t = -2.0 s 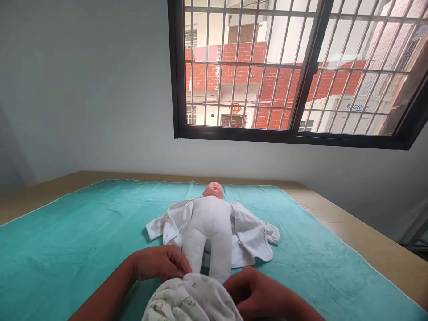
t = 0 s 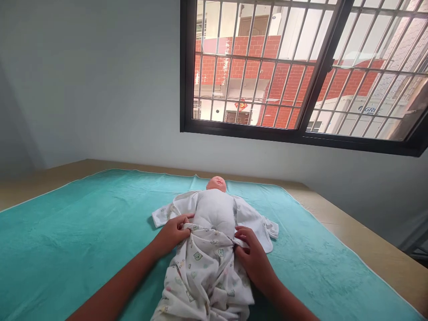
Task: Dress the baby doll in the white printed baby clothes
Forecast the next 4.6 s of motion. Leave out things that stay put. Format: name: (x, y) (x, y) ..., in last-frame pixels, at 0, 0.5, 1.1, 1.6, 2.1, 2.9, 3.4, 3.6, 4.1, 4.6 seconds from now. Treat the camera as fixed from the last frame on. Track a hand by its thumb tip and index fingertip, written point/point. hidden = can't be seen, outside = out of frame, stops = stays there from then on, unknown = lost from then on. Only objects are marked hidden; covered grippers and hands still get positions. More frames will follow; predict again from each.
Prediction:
white printed baby pants: (206, 272) (211, 258) (213, 244) (215, 238) (218, 243) (215, 254) (215, 248) (215, 247) (215, 248) (216, 243)
left hand: (190, 231)/(186, 232) (195, 215)/(193, 220) (199, 209)/(201, 209) (202, 203)/(202, 206) (201, 204)/(201, 207) (219, 214)/(217, 213) (205, 201)/(204, 204) (206, 196)/(205, 201) (205, 203)/(202, 206) (201, 200)/(203, 206)
right hand: (239, 249)/(235, 237) (240, 227)/(232, 219) (235, 215)/(232, 210) (235, 210)/(230, 208) (236, 208)/(233, 209) (226, 214)/(228, 214) (230, 200)/(231, 204) (232, 197)/(231, 200) (231, 205)/(233, 209) (241, 202)/(242, 210)

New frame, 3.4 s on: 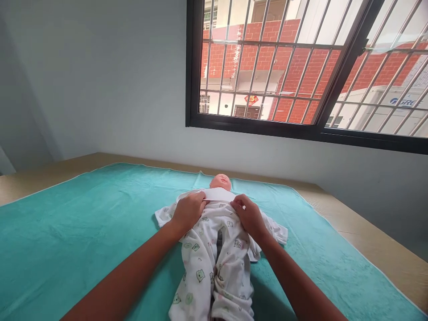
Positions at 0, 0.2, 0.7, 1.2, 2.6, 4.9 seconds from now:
left hand: (207, 201)/(206, 203) (208, 196)/(207, 201) (208, 202)/(204, 206) (203, 199)/(205, 205) (207, 201)/(204, 206) (202, 208)/(201, 211)
right hand: (234, 201)/(236, 205) (237, 199)/(235, 201) (235, 206)/(238, 210) (247, 204)/(248, 212) (239, 210)/(245, 217) (232, 221)/(229, 220)

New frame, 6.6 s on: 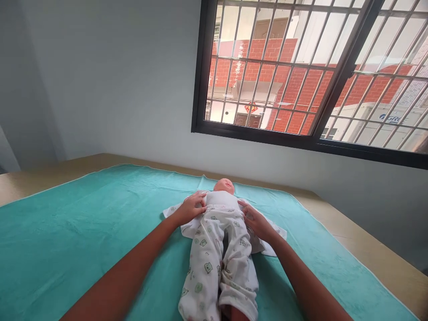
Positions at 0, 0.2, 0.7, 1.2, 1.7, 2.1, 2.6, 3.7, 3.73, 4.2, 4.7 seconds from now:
white printed baby pants: (221, 254) (221, 254) (221, 248) (221, 246) (222, 244) (224, 247) (225, 246) (221, 247) (222, 246) (221, 244) (221, 248)
left hand: (207, 209)/(205, 210) (206, 205)/(208, 202) (206, 202)/(206, 201) (207, 206)/(205, 211) (211, 203)/(207, 206) (214, 206)/(209, 205) (215, 214)/(210, 210) (205, 212)/(205, 211) (204, 213)/(205, 211) (195, 242)/(198, 241) (205, 256)/(199, 251)
right hand: (242, 216)/(244, 219) (242, 213)/(244, 217) (239, 205)/(244, 209) (240, 211)/(241, 214) (239, 222)/(241, 216) (238, 215)/(244, 217) (237, 216)/(242, 216) unknown

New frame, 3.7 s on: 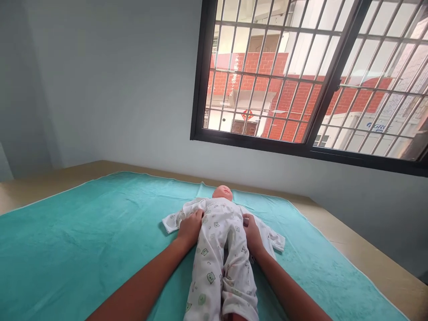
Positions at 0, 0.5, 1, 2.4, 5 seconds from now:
left hand: (204, 220)/(204, 218) (195, 250)/(198, 250) (205, 264)/(199, 260) (188, 268)/(177, 273) (214, 292)/(217, 291)
right hand: (236, 224)/(239, 218) (249, 263)/(241, 261) (243, 304)/(253, 297) outside unknown

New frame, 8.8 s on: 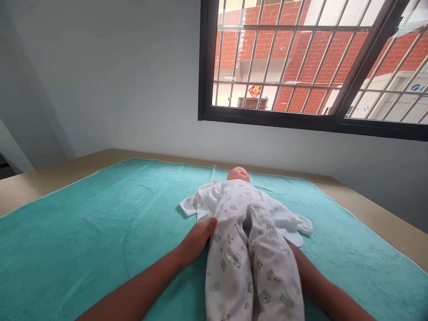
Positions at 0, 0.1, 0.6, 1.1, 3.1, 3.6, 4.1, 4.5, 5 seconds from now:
white printed baby pants: (247, 243) (245, 243) (252, 271) stops
left hand: (218, 219)/(227, 233) (219, 222)/(222, 232) (209, 222)/(210, 219) (204, 214)/(210, 208) (222, 230)/(228, 217) (214, 232)/(218, 222) (211, 231)/(206, 235) (218, 237)/(212, 246) (224, 196)/(222, 201)
right hand: (271, 255)/(266, 251) (277, 245)/(272, 242) (293, 230)/(298, 228) (303, 225)/(300, 232) unknown

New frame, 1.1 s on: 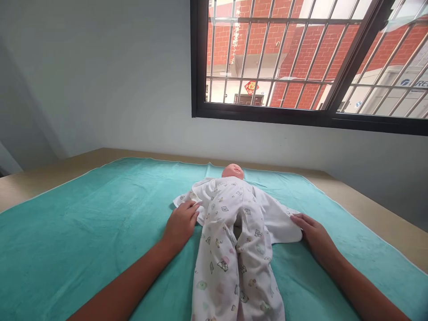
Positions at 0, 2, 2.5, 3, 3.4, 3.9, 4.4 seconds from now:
left hand: (197, 211)/(202, 205) (213, 226)/(219, 213) (206, 228)/(210, 218) (203, 227)/(199, 232) (209, 232)/(204, 242) (215, 193)/(214, 197) (246, 179)/(242, 183)

